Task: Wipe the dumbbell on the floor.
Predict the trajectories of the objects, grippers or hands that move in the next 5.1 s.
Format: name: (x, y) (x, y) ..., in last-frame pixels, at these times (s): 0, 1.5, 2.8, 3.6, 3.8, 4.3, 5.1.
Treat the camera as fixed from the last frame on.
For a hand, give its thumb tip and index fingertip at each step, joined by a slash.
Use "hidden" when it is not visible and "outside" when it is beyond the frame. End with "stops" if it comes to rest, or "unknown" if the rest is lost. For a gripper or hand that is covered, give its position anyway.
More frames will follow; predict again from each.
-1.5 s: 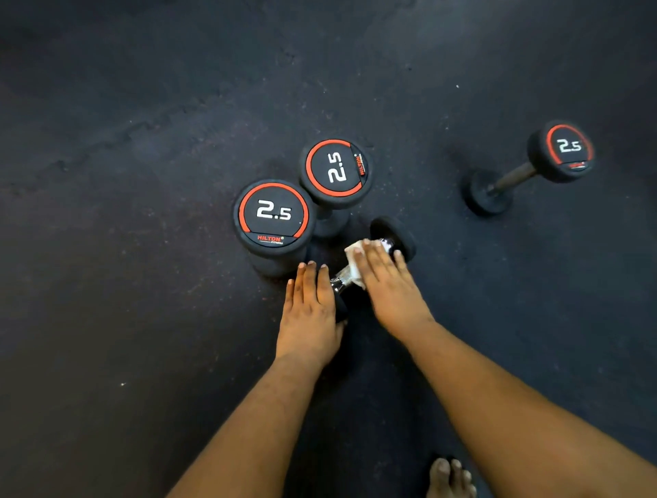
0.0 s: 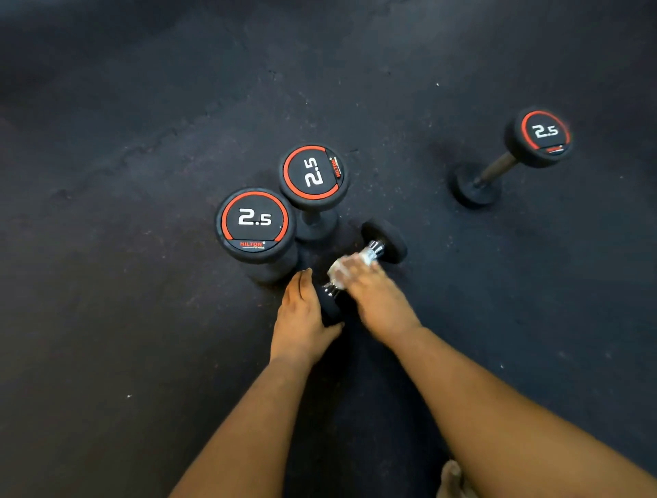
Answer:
white wipe: (343, 268) (362, 267) (547, 265) outside (656, 84) outside outside
black 2.5 dumbbell with red ring: (354, 267) (355, 270) (384, 256) (386, 263) stops
left hand: (341, 323)/(303, 268) (341, 323)/(303, 266) (457, 270)/(413, 203) (609, 104)/(627, 114) (627, 36)/(633, 54) outside outside
right hand: (365, 292)/(339, 262) (366, 242)/(360, 247) (554, 258)/(559, 254) outside (649, 86)/(608, 76) outside outside

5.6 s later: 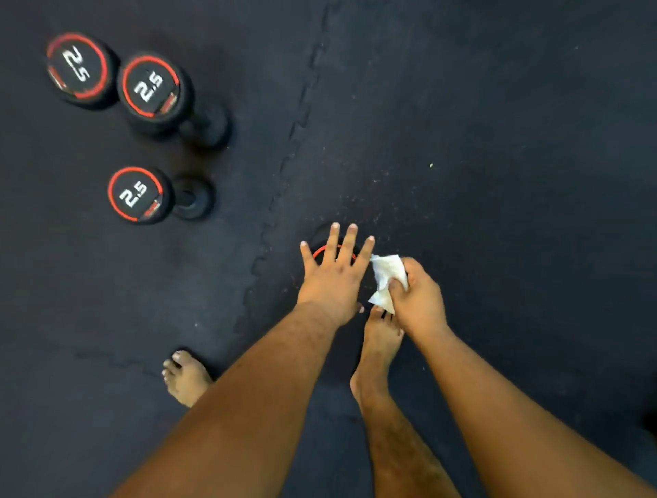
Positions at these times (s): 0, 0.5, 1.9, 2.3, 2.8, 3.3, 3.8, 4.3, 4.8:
white wipe: (386, 279) (328, 259) (258, 257) (270, 257) (258, 271) (257, 264) (268, 279) (272, 271) (255, 285)
black 2.5 dumbbell with red ring: (336, 260) (299, 258) (272, 264) (272, 265) (270, 265) stops
left hand: (360, 303)/(366, 235) (292, 300)/(275, 237) (242, 310)/(220, 255) stops
right hand: (396, 283)/(387, 270) (338, 261)/(328, 238) (255, 290)/(241, 261) (251, 294)/(242, 266) (278, 290)/(260, 262) (257, 287)/(240, 264) (267, 275)/(268, 262) (277, 246)/(271, 248) (249, 278)/(244, 275)

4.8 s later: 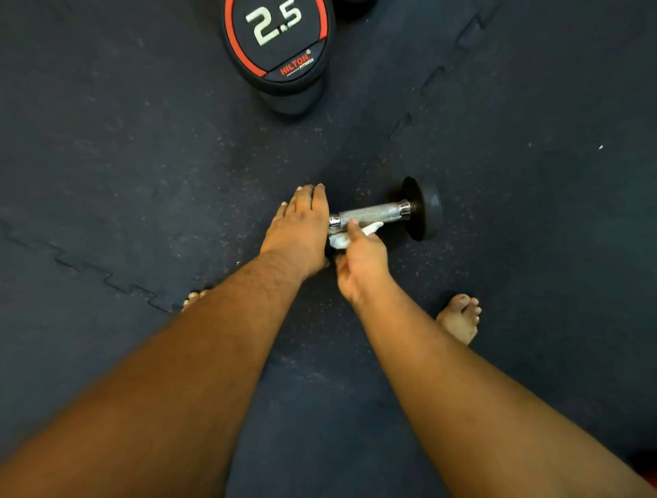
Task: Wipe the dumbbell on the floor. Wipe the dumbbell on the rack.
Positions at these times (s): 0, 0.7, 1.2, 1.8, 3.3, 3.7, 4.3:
white wipe: (349, 236) (343, 217) (359, 198) (346, 207) (526, 238) outside hidden
black 2.5 dumbbell with red ring: (369, 215) (368, 211) (369, 210) (367, 203) (423, 212) (419, 196) (419, 196)
left hand: (325, 261)/(315, 182) (324, 263)/(315, 178) (326, 265)/(315, 177) (325, 250)/(314, 174) (468, 256)/(510, 154) outside unknown
right hand: (345, 224)/(337, 219) (358, 232)/(357, 201) (339, 240)/(334, 199) (353, 228)/(357, 187) (538, 231)/(536, 230) outside unknown

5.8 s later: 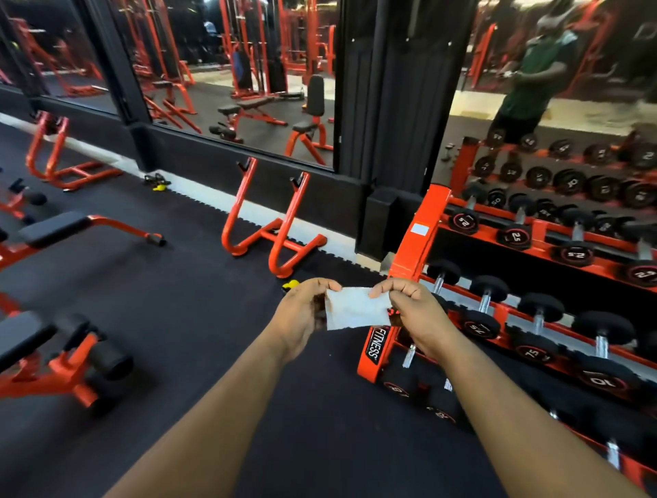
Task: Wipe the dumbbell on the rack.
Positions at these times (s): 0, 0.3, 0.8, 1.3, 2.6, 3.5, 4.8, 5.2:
white wipe: (357, 307) (362, 287) (432, 287) (477, 253) (507, 215) (486, 208) (472, 200) (468, 207)
left hand: (322, 289)/(341, 292) (352, 286)/(349, 272) (422, 274)/(435, 242) (465, 254)/(469, 250) (497, 208)/(497, 209) (479, 207)/(480, 210) (478, 215)/(457, 203) (479, 216)/(457, 204)
right hand: (391, 298)/(372, 300) (372, 281)/(375, 279) (437, 272)/(432, 262) (485, 257)/(479, 250) (507, 221)/(504, 223) (490, 206)/(486, 206) (480, 212)/(466, 201) (480, 218)/(465, 213)

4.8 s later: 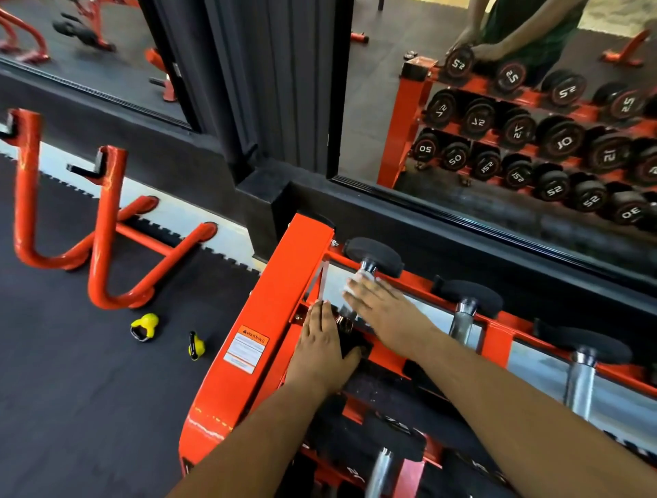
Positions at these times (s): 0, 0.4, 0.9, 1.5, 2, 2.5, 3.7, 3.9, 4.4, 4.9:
white wipe: (360, 280) (351, 299) (356, 273) (358, 274) (361, 275) (364, 295) hidden hidden hidden hidden
left hand: (361, 341)/(322, 296) (362, 343)/(323, 297) (363, 344)/(323, 297) (360, 343)/(324, 297) (359, 344)/(323, 296) (347, 343)/(323, 298) (361, 341)/(324, 296) (360, 340)/(324, 296) (361, 340)/(324, 297) (356, 342)/(325, 297)
right hand: (374, 314)/(346, 287) (371, 335)/(340, 317) (372, 295)/(353, 264) (373, 325)/(344, 308) (371, 297)/(367, 262) (356, 305)/(355, 293) (352, 255)/(353, 271) (348, 255)/(354, 268) (349, 269)/(350, 277) (342, 288)/(338, 296)

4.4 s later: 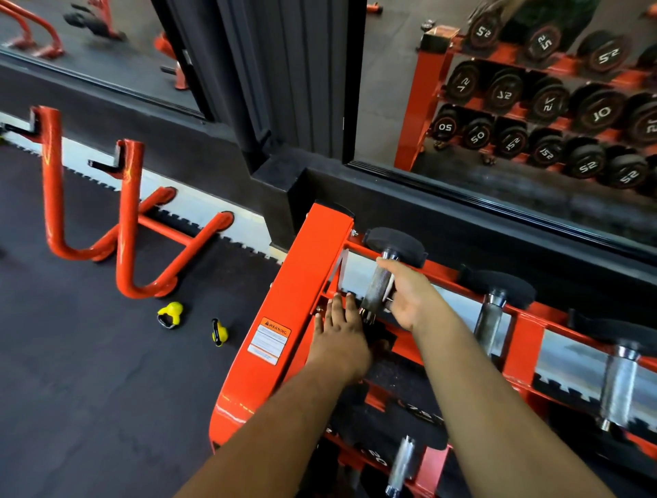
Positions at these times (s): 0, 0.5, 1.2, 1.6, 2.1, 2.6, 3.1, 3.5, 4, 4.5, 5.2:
white wipe: hidden hidden (399, 268) (377, 273) (386, 278) (396, 283) (375, 271) (391, 273) (367, 281) (378, 268) (370, 291)
right hand: (371, 260)/(372, 268) (364, 281)/(360, 288) (388, 274)/(388, 269) (396, 289)/(378, 259) (381, 326)/(355, 309) (394, 315)/(365, 289) (393, 293)/(379, 257) (390, 287)/(377, 286) (376, 267)/(366, 275) (388, 260)/(382, 264) (392, 317)/(364, 307)

